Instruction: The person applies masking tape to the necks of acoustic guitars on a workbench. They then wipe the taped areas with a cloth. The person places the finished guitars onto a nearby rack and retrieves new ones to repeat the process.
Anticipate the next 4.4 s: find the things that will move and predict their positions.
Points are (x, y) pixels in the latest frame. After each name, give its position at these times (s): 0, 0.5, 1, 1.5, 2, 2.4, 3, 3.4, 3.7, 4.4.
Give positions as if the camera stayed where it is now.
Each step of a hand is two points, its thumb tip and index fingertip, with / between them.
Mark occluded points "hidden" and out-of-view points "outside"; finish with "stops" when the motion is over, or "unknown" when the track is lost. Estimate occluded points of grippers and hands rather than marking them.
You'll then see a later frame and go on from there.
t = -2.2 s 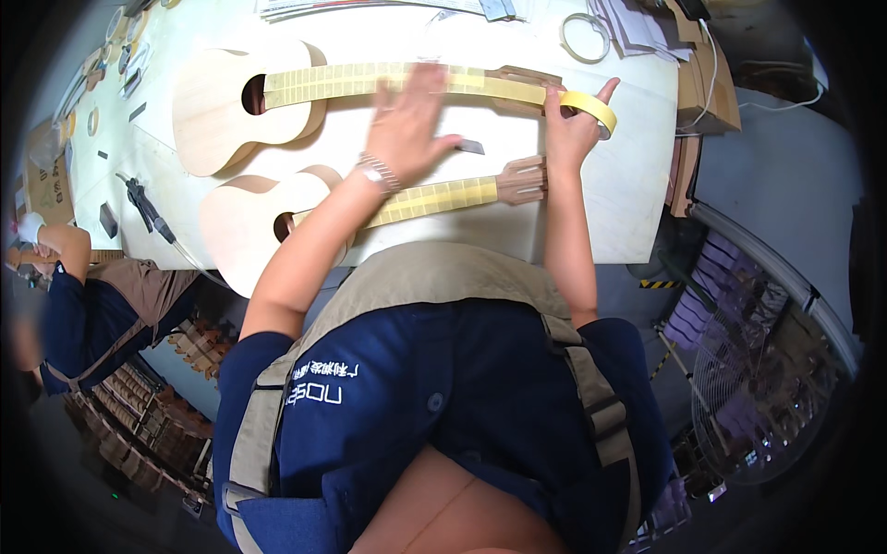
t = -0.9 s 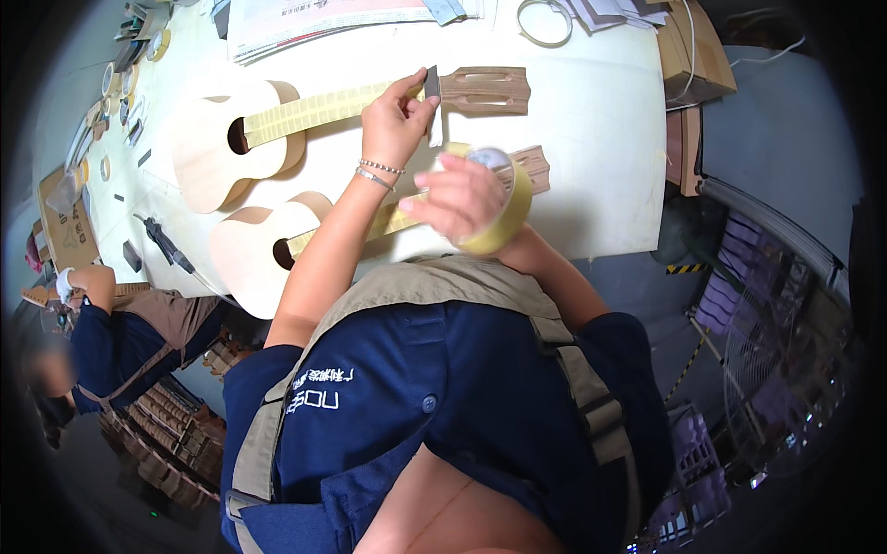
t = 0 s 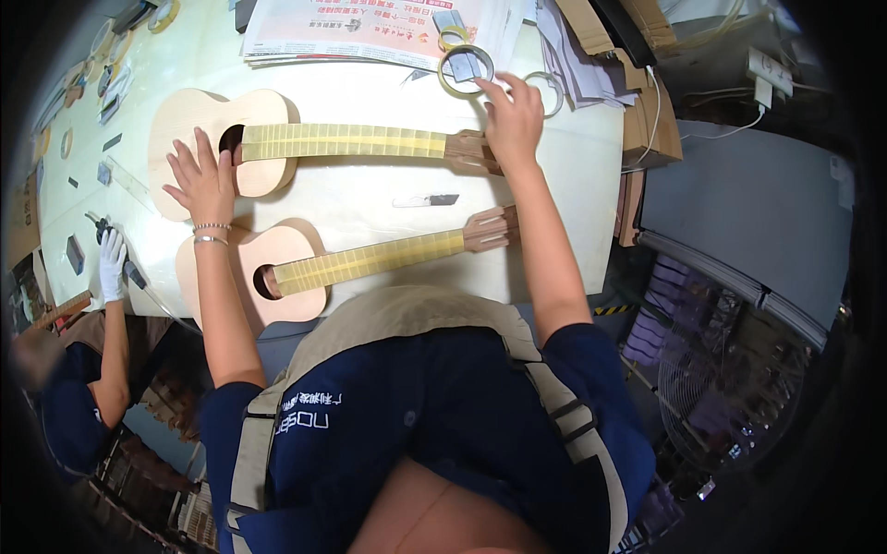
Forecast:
yellow masking tape roll: (466, 71) (574, 155) stops
folded gray-blue sandpaper: (452, 30) (452, 30) (384, 15) (219, 170) (218, 175) (265, 102) (357, 88) (343, 86) (281, 310) (288, 300)
small yellow tape scrap: hidden hidden hidden hidden hidden hidden (263, 147) (227, 148) (230, 252) (232, 251)
left hand: (231, 151)/(205, 127) (226, 158)/(199, 140) (224, 136)/(186, 126) (227, 132)/(188, 124) (229, 140)/(188, 130) (231, 140)/(229, 139) (257, 145)/(257, 151) (217, 157)/(227, 152) (232, 264)/(232, 255) (226, 267)/(234, 253)
right hand: (489, 108)/(483, 96) (559, 154)/(571, 157) (389, 32)/(414, 12) (270, 162)/(259, 150) (263, 165)/(260, 153) (312, 106)/(299, 94) (383, 96)/(374, 82) (370, 91)/(362, 75) (314, 301)/(293, 296) (304, 287)/(296, 281)

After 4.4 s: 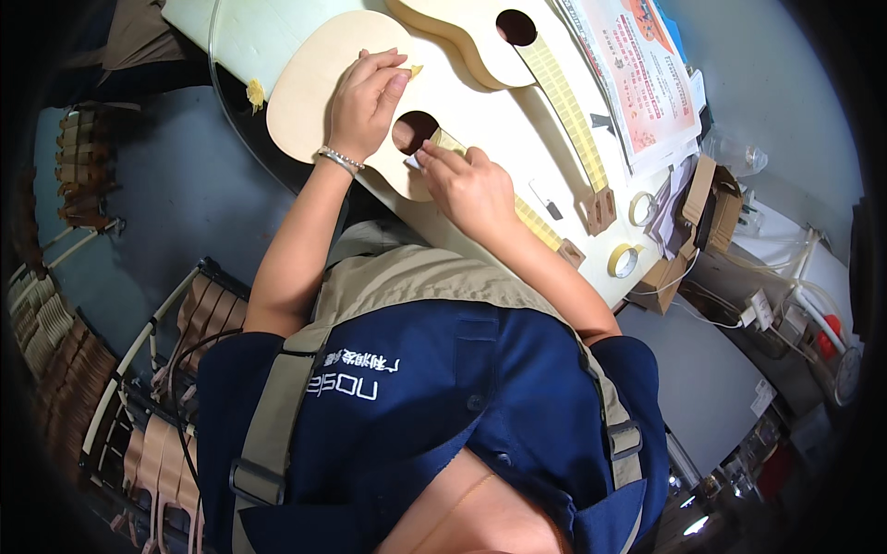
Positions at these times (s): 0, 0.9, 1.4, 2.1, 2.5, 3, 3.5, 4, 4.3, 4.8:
folded gray-blue sandpaper: (414, 161) (603, 137) (646, 157) (646, 157) (629, 152) (662, 163) (652, 159) stops
newspaper sheet with orange print: (640, 72) (640, 72) (640, 72) (640, 72) (637, 70) (644, 73) (664, 83) (595, 165) (542, 100) (493, 22)
small yellow tape scrap: (416, 71) (408, 113) (259, 92) hidden hidden hidden hidden hidden hidden hidden
left hand: (400, 74)/(405, 74) (400, 120)/(394, 118) (256, 91)/(250, 96) (553, 23)/(558, 15) (604, 128)/(626, 125) (617, 128)/(611, 114) (663, 71)/(662, 84) (596, 189)/(624, 100) (540, 97)/(555, 67) (485, 17)/outside
right hand: (431, 166)/(428, 154) (592, 155)/(602, 139) (622, 173)/(642, 164) (634, 188)/(643, 181) (630, 167)/(645, 160) (654, 170)/(659, 172) (638, 147)/(681, 149) (587, 142)/(569, 108) (552, 141)/(553, 125) (582, 120)/(576, 118)

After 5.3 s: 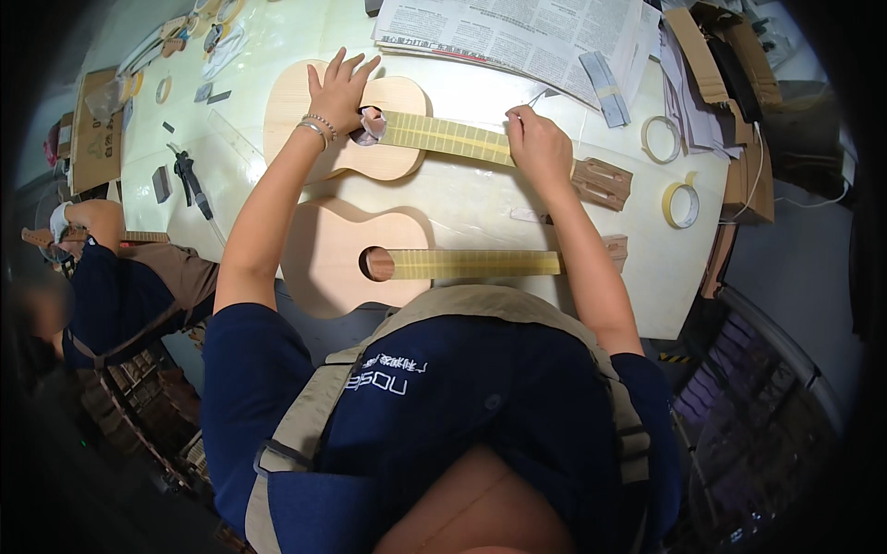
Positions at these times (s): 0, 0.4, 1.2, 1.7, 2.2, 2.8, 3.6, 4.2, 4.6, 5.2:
folded gray-blue sandpaper: (606, 89) (606, 89) (602, 78) (653, 82) (645, 81) (640, 92) (613, 86) (591, 81) stops
newspaper sheet with black text: (513, 35) (513, 35) (513, 35) (513, 35) (517, 21) (520, 16) (517, 76) (476, 327) (375, 237) (384, 232)
left hand: (364, 115)/(379, 59) (378, 151)/(368, 123) (364, 137)/(367, 123) (502, 91)/(512, 80) (562, 76)/(548, 72) (561, 88)/(543, 77) (440, 104)/(491, 80) (459, 323)/(472, 317) (375, 225)/(354, 178) (363, 222)/(362, 185)
right hand: (513, 119)/(514, 119) (514, 119)/(516, 119) (591, 95)/(609, 75) (628, 103)/(645, 102) (623, 105)/(638, 102) (618, 116)/(634, 111) (551, 102)/(566, 79) (454, 282)/(445, 277) (486, 208)/(487, 201) (480, 206)/(486, 204)

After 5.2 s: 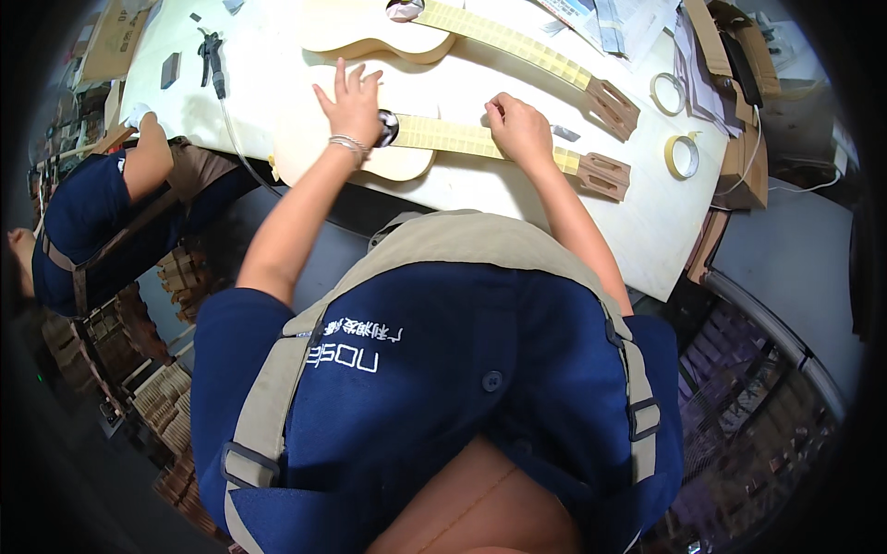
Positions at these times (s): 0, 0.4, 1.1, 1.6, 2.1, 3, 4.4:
small wooden guitar with taped fretboard: (450, 19) (450, 19) (450, 19) (441, 16) (403, 3) (509, 496) (229, 495)
small wooden guitar with taped fretboard: (430, 133) (430, 133) (430, 133) (437, 127) (609, 176) (472, 531) (238, 482)
newspaper sheet with black text: (385, 129) (383, 126) (384, 125) (382, 125) (532, 147) hidden hidden
left hand: (368, 112)/(377, 75) (390, 163)/(384, 139) (382, 132)/(385, 125) (525, 61)/(532, 41) outside (266, 460)/(670, 305) (362, 501)/(376, 493)
right hand: (491, 107)/(496, 110) (491, 108)/(495, 111) (499, 103)/(503, 104) (511, 129)/(499, 119) (727, 126)/(724, 124) (529, 520)/(572, 492) (227, 521)/(225, 519)

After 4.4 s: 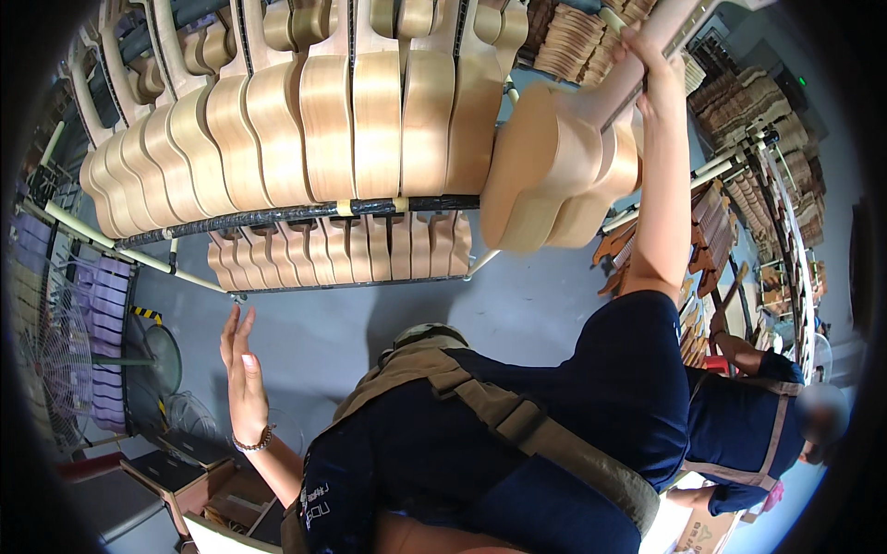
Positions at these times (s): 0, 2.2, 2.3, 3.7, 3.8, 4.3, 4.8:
small wooden guitar with dark fretboard: hidden hidden hidden outside outside outside (306, 549)
left hand: (249, 354)/(249, 313) (256, 452)/(251, 448) (250, 450)/(245, 445) outside outside outside outside
right hand: (625, 34)/(628, 33) (137, 205)/(132, 184) (122, 180)/(125, 154) outside outside outside outside

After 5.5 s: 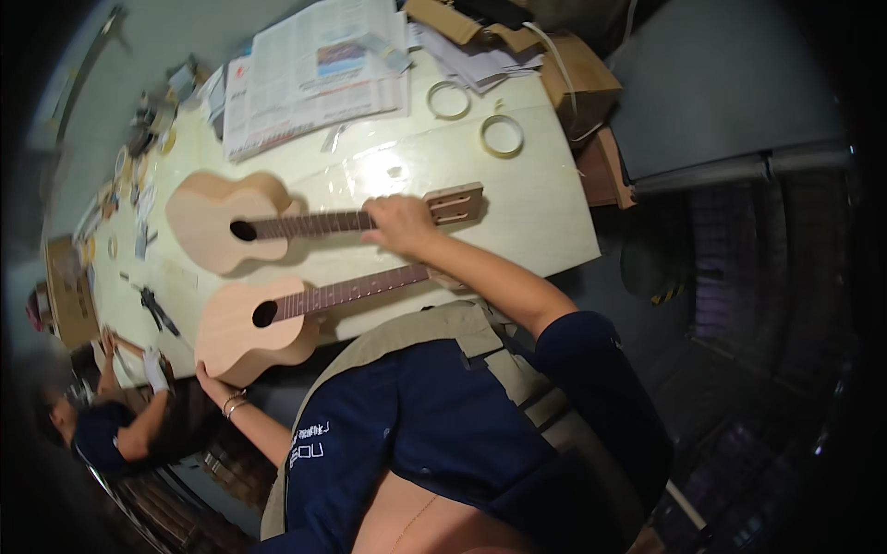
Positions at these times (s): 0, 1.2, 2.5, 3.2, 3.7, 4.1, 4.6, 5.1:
yellow masking tape roll: (502, 136) (422, 246) (270, 355) (245, 339) (428, 273) (482, 251) (474, 252) (472, 253)
small wooden guitar with dark fretboard: (284, 227) (246, 235) stops
left hand: (199, 359)/(211, 345) (387, 272)/(366, 230) (265, 377)/(265, 376) (272, 399)/(281, 394) (265, 314)/(263, 315) (284, 292)/(253, 274) (280, 293)/(238, 280) (374, 309)/(346, 275)
right hand: (365, 244)/(372, 212) (471, 233)/(470, 212) (256, 304)/(248, 335) (274, 363)/(250, 380) (421, 292)/(430, 288) (450, 261)/(471, 271) (442, 262)/(463, 273) (438, 263)/(459, 276)

